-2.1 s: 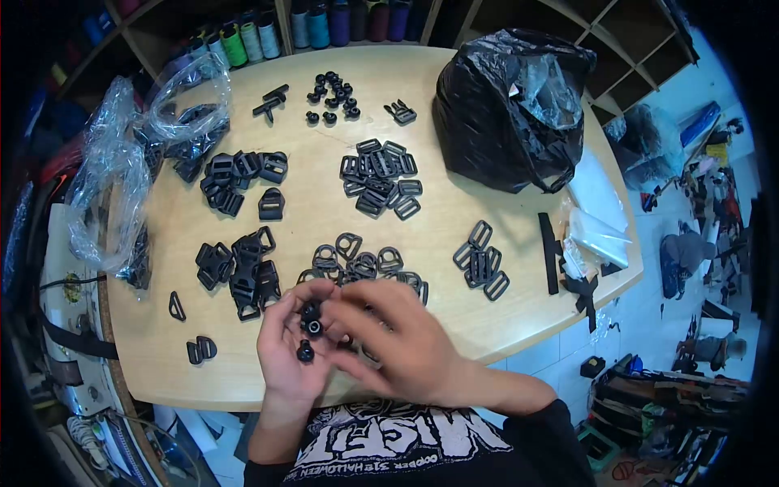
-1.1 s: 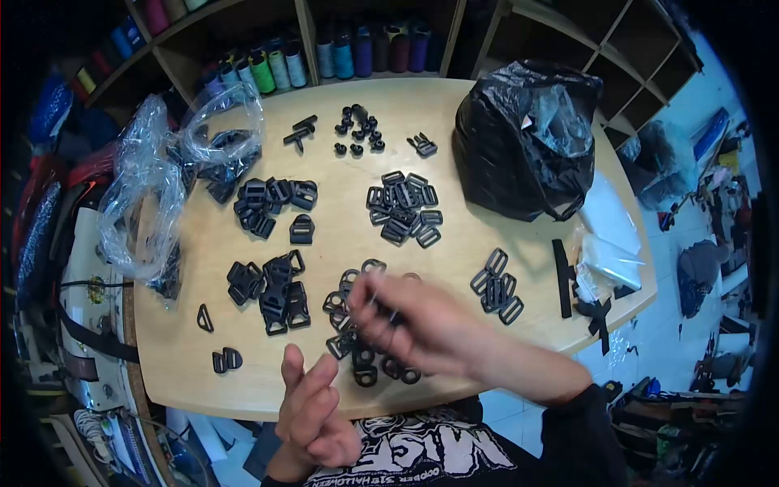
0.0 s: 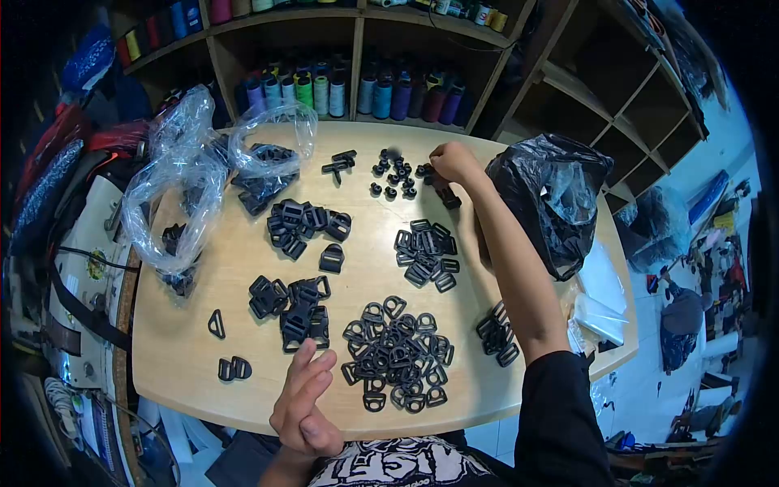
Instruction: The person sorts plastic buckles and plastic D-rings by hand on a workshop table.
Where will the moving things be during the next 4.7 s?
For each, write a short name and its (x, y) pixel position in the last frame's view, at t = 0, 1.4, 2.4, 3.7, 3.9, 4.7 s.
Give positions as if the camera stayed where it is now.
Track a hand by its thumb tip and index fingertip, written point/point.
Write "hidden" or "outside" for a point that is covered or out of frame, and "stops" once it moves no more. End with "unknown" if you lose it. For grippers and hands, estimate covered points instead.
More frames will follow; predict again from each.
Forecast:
handful of black plastic buckles: hidden hidden (534, 198) (380, 326) (361, 319) (365, 330)
left hand: (306, 413)/(322, 369) (417, 336)/(444, 313) (400, 329)/(427, 311) (372, 300)/(433, 282) (333, 315)/(383, 287) (352, 303)/(377, 302)
right hand: (434, 159)/(432, 157) (529, 216)/(537, 194) (527, 206)/(535, 195) (374, 336)/(374, 307) (364, 330)/(362, 302) (378, 353)/(380, 331)

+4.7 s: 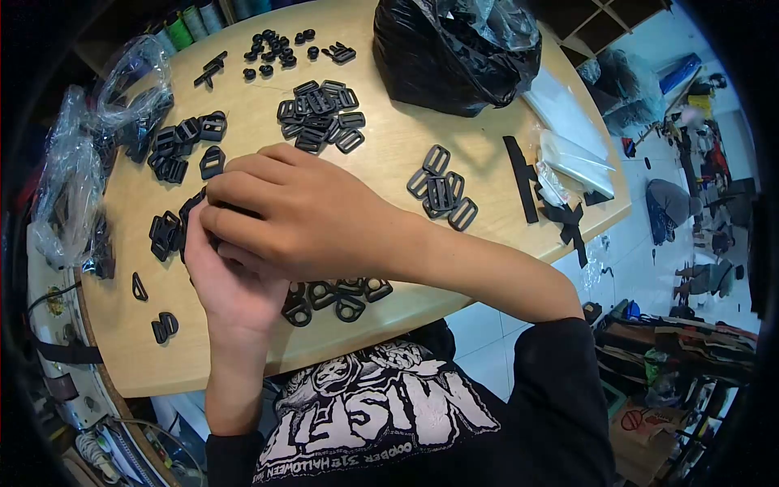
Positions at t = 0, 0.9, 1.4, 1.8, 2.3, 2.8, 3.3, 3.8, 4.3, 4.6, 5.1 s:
handful of black plastic buckles: (219, 225) (254, 233) (253, 232) (215, 252) (132, 274) (186, 260) (207, 252) (206, 243) (201, 249) (186, 253) (161, 258)
black rectangular strap slider: hidden hidden (258, 204) (297, 145) (331, 96) hidden hidden hidden hidden hidden hidden
few small black plastic fasteners: hidden hidden hidden hidden hidden hidden hidden hidden (223, 232) (229, 229) (242, 215)
left hand: (207, 199)/(229, 185) (222, 202)/(267, 174) (219, 203)/(264, 179) (188, 214)/(213, 209) (116, 251)/(123, 247) (161, 229)/(180, 222) (180, 209)/(212, 208) (188, 198)/(219, 211) (181, 197)/(214, 211) (171, 196)/(200, 220) (185, 225)/(191, 218)
right hand: (242, 250)/(221, 218) (308, 128)/(292, 129) (271, 212)/(280, 194) (318, 132)/(311, 140) (343, 95)/(349, 103) (251, 175)/(256, 183) (243, 164)/(222, 208) (247, 176)/(218, 209) (233, 173)/(208, 207) (223, 180)/(205, 202) (231, 179)/(216, 193)

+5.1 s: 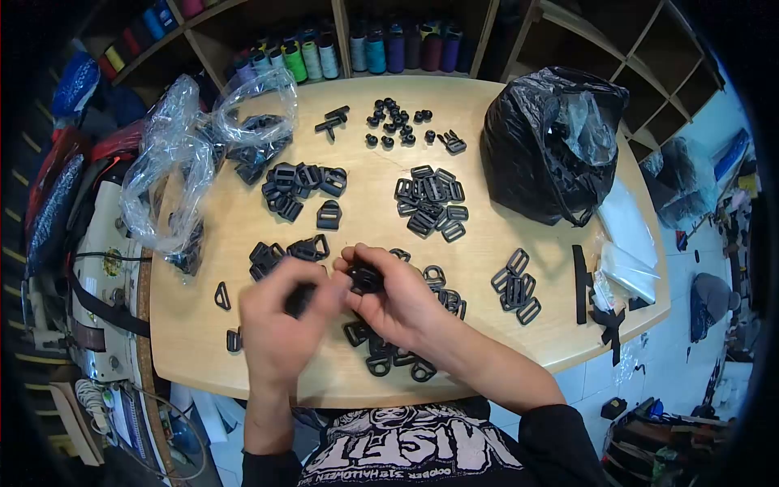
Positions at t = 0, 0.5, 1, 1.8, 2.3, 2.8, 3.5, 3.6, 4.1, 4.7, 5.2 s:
handful of black plastic buckles: (299, 300) (351, 305) (303, 282) (268, 271) (265, 277) (295, 277) (326, 287) (330, 288) (352, 296) (330, 304) (290, 295)
few small black plastic fasteners: (365, 279) (390, 272) hidden hidden hidden hidden hidden hidden hidden hidden hidden
black plastic D-ring: hidden hidden hidden (295, 253) (282, 245) (320, 262) (375, 268) (382, 265) hidden hidden hidden
black ladder-lock buckle: hidden hidden hidden hidden hidden hidden hidden hidden (356, 273) (346, 207) (297, 170)
left hand: (333, 282)/(333, 275) (377, 297)/(367, 277) (333, 275)/(318, 265) (290, 262)/(282, 254) (247, 241)/(276, 244) (269, 227)/(297, 228) (291, 243)/(341, 237) (294, 244)/(351, 234) (322, 251)/(375, 245) (303, 247)/(354, 248) (252, 247)/(299, 238)
right hand: (362, 246)/(346, 253) (384, 240)/(367, 246) (425, 77)/(433, 83) (395, 80)/(401, 89) (336, 114)/(342, 112) (297, 242)/(295, 231) (375, 280)/(373, 273) (397, 293)/(392, 280) (376, 294)/(348, 276) (357, 202)/(352, 184) (292, 162)/(291, 150)

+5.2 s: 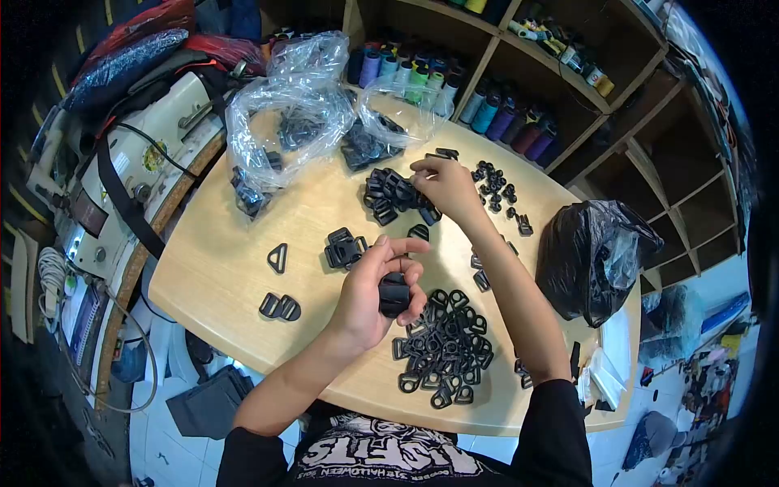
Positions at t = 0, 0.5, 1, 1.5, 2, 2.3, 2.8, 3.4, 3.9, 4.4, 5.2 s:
black rounded ladder-lock buckle: hidden hidden hidden (402, 312) (432, 268) (424, 213) (432, 222) stops
black rounded ladder-lock buckle: hidden hidden hidden (386, 275) (375, 278) (343, 261) (340, 259) (341, 259) (338, 258) (339, 258) (303, 249)
black rounded ladder-lock buckle: hidden hidden hidden hidden hidden (411, 214) (411, 214) (411, 219) (407, 224) (413, 222) (431, 221)
left hand: (381, 235)/(423, 249) (383, 240)/(422, 250) (386, 243)/(424, 255) (367, 228)/(402, 226) (357, 239)/(392, 233) (320, 225)/(348, 213) (313, 224)/(346, 210) (314, 222)/(350, 209) (312, 221)/(346, 208) (313, 220)/(344, 209) (278, 211)/(299, 197)
right hand: (413, 177)/(413, 165) (414, 331)/(405, 280) (431, 316)/(442, 294) (387, 335)/(383, 302) (438, 274)/(435, 253) (433, 206)/(435, 201) (447, 210)/(447, 205) (428, 225)/(410, 212) (415, 222)/(409, 215) (421, 212)/(415, 205) (434, 242)/(427, 188)

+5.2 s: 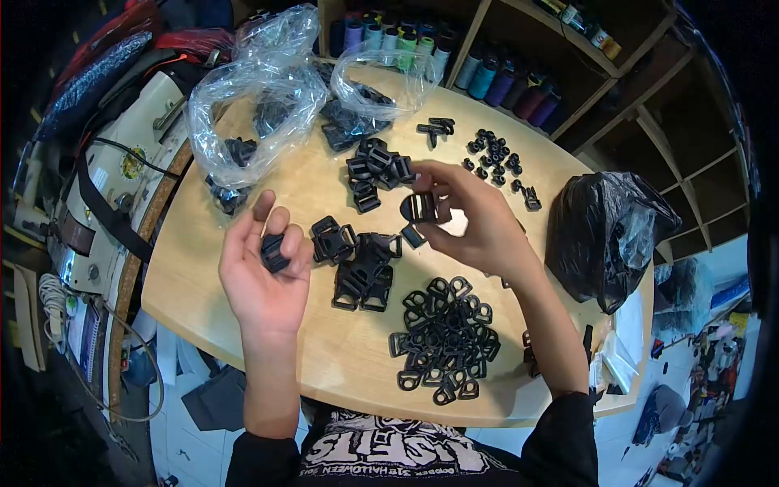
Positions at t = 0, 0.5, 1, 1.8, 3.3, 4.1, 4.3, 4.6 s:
black rounded ladder-lock buckle: (275, 252) (330, 267) (299, 300) (259, 343) (290, 323) (297, 345) (299, 322) (298, 322)
black rounded ladder-lock buckle: (420, 207) (412, 244) (366, 217) (304, 319) hidden (305, 300) stops
left hand: (243, 214)/(265, 194) (364, 239)/(373, 229) (347, 234)/(350, 237) (290, 332)/(288, 334) (151, 318)/(170, 271) (306, 363)/(303, 347) (292, 337)/(292, 321) (330, 332)/(342, 323)
right hand: (426, 230)/(413, 168) (424, 275)/(420, 172) (396, 202)/(385, 175) (408, 217)/(405, 180) (300, 342)/(288, 317) (577, 293)/(579, 284) (625, 329)/(624, 322) (626, 387)/(630, 382)

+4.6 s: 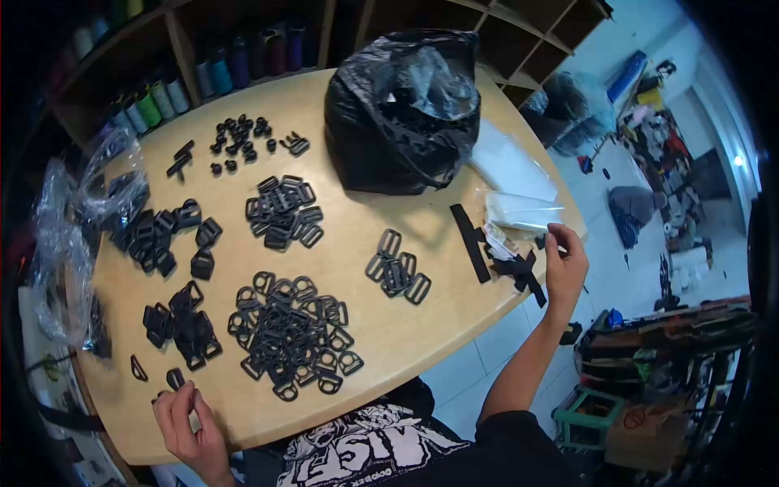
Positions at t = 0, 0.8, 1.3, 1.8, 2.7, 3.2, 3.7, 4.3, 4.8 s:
empty clear plastic bag: (523, 212) (509, 206) (519, 183) (562, 142) (603, 120) (299, 104) (70, 185) (46, 194) (75, 175)
left hand: (188, 398)/(185, 387) (214, 395)/(206, 386) (74, 342)/(52, 317) (83, 346)/(40, 332) (268, 247)/(236, 158) (240, 109)/(257, 87) unknown
right hand: (548, 236)/(549, 228) (521, 184)/(524, 177) (544, 150)/(540, 155) (567, 109)/(562, 118) (662, 62)/(638, 39) outside unknown

